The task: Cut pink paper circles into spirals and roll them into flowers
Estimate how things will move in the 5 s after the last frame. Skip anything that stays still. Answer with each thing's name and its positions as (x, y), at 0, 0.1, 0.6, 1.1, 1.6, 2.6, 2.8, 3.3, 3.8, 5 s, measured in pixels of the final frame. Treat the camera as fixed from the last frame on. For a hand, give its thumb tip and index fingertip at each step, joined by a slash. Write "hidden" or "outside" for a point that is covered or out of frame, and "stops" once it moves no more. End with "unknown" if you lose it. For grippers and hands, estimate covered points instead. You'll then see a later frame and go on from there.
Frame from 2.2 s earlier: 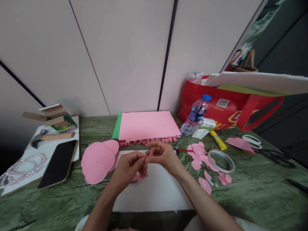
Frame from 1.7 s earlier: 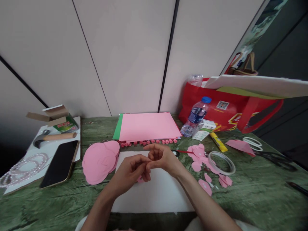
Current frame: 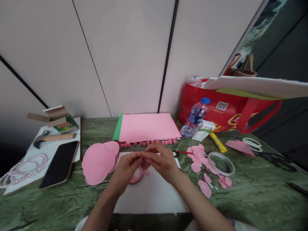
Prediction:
left hand: (145, 159)/(151, 156) (145, 159)/(151, 154) (145, 154)/(147, 158) (143, 154)/(146, 155) (143, 154)/(147, 158) (143, 154)/(146, 157) (143, 155)/(146, 157) (143, 154)/(146, 158) stops
right hand: (147, 157)/(141, 156) (147, 157)/(142, 156) (150, 150)/(151, 147) (150, 152)/(151, 149) (149, 152)/(150, 152) (149, 152)/(149, 150) (149, 153)/(150, 148) (149, 153)/(150, 151) (150, 153)/(149, 152) (151, 153)/(150, 150)

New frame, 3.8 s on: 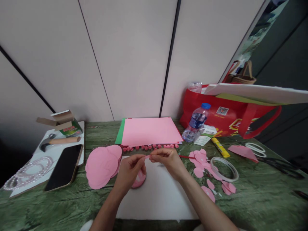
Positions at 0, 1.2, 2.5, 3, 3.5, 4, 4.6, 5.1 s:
pink paper spiral strip: (140, 178) (139, 179) (139, 179) (139, 179) (139, 179) (139, 180) (149, 174) (140, 181)
left hand: (146, 157)/(149, 162) (146, 158)/(148, 163) (145, 158)/(148, 161) (145, 158)/(148, 163) (145, 159)/(148, 163) (147, 161)/(151, 163) (147, 172)/(151, 174) (148, 163)/(149, 175)
right hand: (153, 157)/(152, 155) (154, 157)/(153, 153) (154, 157)/(154, 153) (154, 157)/(154, 154) (154, 156)/(153, 153) (152, 160)/(153, 159) (154, 178)/(153, 175) (155, 159)/(154, 157)

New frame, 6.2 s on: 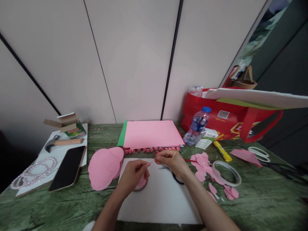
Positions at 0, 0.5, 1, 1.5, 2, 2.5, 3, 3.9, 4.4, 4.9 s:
pink paper spiral strip: (142, 182) (142, 182) (142, 182) (142, 182) (145, 181) (145, 179) (146, 180) (153, 176) stops
left hand: (150, 163)/(151, 174) (149, 163)/(152, 173) (150, 163)/(151, 174) (150, 163)/(151, 175) (151, 163)/(151, 173) (151, 163)/(151, 173) (151, 162)/(152, 172) (153, 171)/(156, 162) (151, 164)/(154, 166) (151, 164)/(154, 168)

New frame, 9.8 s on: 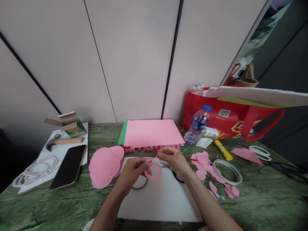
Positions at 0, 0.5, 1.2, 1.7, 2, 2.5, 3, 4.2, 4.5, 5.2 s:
left hand: (151, 162)/(152, 170) (147, 159)/(148, 166) (147, 158)/(148, 165) (149, 161)/(149, 168) (148, 160)/(149, 165) (150, 161)/(150, 166) (146, 159)/(147, 160) (146, 159)/(146, 161) (148, 162)/(147, 160) (148, 160)/(149, 160)
right hand: (159, 155)/(159, 152) (160, 153)/(157, 149) (158, 154)/(155, 150) (156, 158)/(156, 154) (157, 155)/(153, 151) (155, 159)/(155, 155) (155, 158)/(153, 154) (155, 158)/(151, 153) (154, 159)/(155, 155) (156, 156)/(155, 152)

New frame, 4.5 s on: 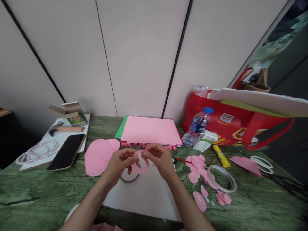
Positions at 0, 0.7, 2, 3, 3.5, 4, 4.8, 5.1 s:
pink paper spiral strip: (141, 162) (139, 160) (136, 159) (139, 162) (140, 164) (141, 164) (138, 169) (133, 161)
left hand: (139, 156)/(139, 155) (138, 155)/(140, 155) (139, 157)/(139, 153) (141, 160)/(142, 158) (141, 159)/(141, 158) (141, 159)/(143, 159) (142, 162)/(141, 163) (134, 153)/(135, 156)
right hand: (145, 154)/(146, 150) (146, 151)/(146, 148) (146, 152)/(144, 147) (144, 153)/(143, 149) (142, 156)/(145, 153) (141, 157)/(144, 153) (133, 168)/(141, 161) (134, 166)/(137, 164)

